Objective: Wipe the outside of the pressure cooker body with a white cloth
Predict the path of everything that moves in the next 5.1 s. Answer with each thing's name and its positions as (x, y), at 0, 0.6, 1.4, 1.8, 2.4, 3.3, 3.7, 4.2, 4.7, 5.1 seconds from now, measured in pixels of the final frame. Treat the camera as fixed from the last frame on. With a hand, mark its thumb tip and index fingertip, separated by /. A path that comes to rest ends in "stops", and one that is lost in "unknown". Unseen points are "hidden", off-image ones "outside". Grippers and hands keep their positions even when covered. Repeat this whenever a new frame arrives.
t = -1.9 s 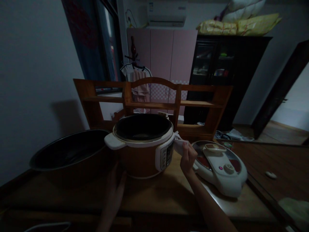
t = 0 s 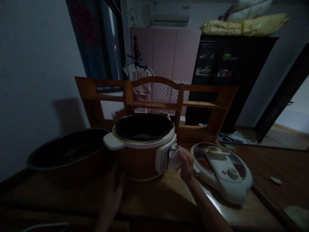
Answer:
white cloth: (175, 158) (175, 151) (174, 160) (173, 165) (172, 167) (169, 171) (178, 173) (154, 168) (150, 167) (153, 173)
right hand: (181, 152)/(177, 159) (173, 154)/(175, 161) unknown

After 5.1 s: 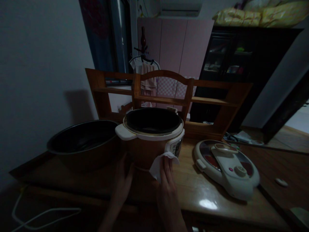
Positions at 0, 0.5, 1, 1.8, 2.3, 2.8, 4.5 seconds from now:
white cloth: (162, 164) (162, 170) (163, 175) (174, 157) (170, 153) (166, 160) (186, 163)
right hand: (166, 182)/(164, 161) (167, 188)/(164, 167) (168, 192)/(164, 172) (177, 176)/(177, 152) (170, 175)/(170, 149) (169, 181)/(168, 155) (190, 166)/(187, 154)

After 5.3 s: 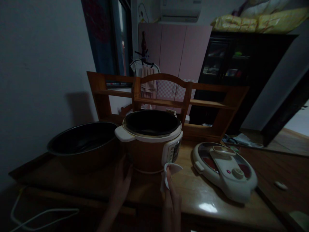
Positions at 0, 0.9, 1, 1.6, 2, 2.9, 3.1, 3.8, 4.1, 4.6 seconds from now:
white cloth: (171, 172) (162, 159) (161, 160) (161, 167) (159, 177) (160, 161) (161, 163) (161, 168) (162, 174) (163, 151)
right hand: (167, 183)/(168, 170) (165, 178)/(163, 155) (165, 180)/(163, 157) (167, 188)/(162, 166) (168, 195)/(162, 173) (168, 182)/(160, 160) (168, 184)/(160, 163) (169, 188)/(160, 169) (171, 195)/(162, 172) (171, 171)/(162, 151)

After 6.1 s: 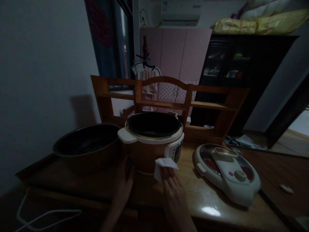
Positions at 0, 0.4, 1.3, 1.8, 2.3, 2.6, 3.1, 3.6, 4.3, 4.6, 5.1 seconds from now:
white cloth: (164, 166) (164, 168) (164, 172) (164, 173) (164, 173) (164, 173) (164, 174) (180, 173) (178, 167) (173, 169) (185, 164)
right hand: (170, 187)/(161, 168) (169, 188)/(160, 170) (170, 190)/(160, 174) (170, 192)/(160, 174) (171, 192)/(160, 175) (170, 192)/(160, 175) (170, 193)/(160, 175) (186, 191)/(179, 173) (181, 172)/(179, 157) (174, 179)/(172, 162) (186, 168)/(185, 157)

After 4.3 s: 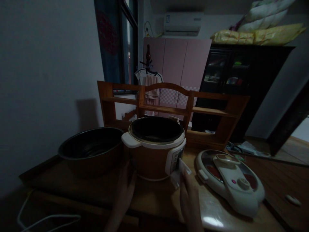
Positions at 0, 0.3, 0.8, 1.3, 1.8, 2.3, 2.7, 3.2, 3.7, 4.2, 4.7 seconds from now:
white cloth: (181, 173) (175, 175) (187, 170) (180, 174) (180, 176) (180, 178) (180, 180) (177, 180) (178, 181) (177, 179) (179, 184)
right hand: (183, 179)/(182, 163) (177, 185)/(174, 168) (189, 174)/(187, 163) (181, 179)/(179, 167) (181, 182)/(178, 169) (181, 180)/(179, 169) (183, 181)/(181, 170) (182, 179)/(181, 170) (183, 180)/(182, 181) (179, 183)/(181, 173) (186, 188)/(184, 179)

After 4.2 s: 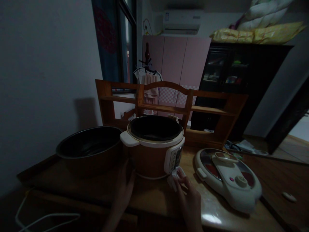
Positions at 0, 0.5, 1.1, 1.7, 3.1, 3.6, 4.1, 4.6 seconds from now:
white cloth: (176, 177) (178, 181) (180, 186) (181, 186) (182, 188) (183, 184) (176, 155) (180, 158)
right hand: (178, 181)/(180, 171) (185, 186)/(183, 177) (192, 184)/(190, 183) (194, 186)/(191, 182) (195, 179)/(193, 179) (190, 185)/(188, 186) (169, 164)/(180, 150) (178, 166)/(182, 151)

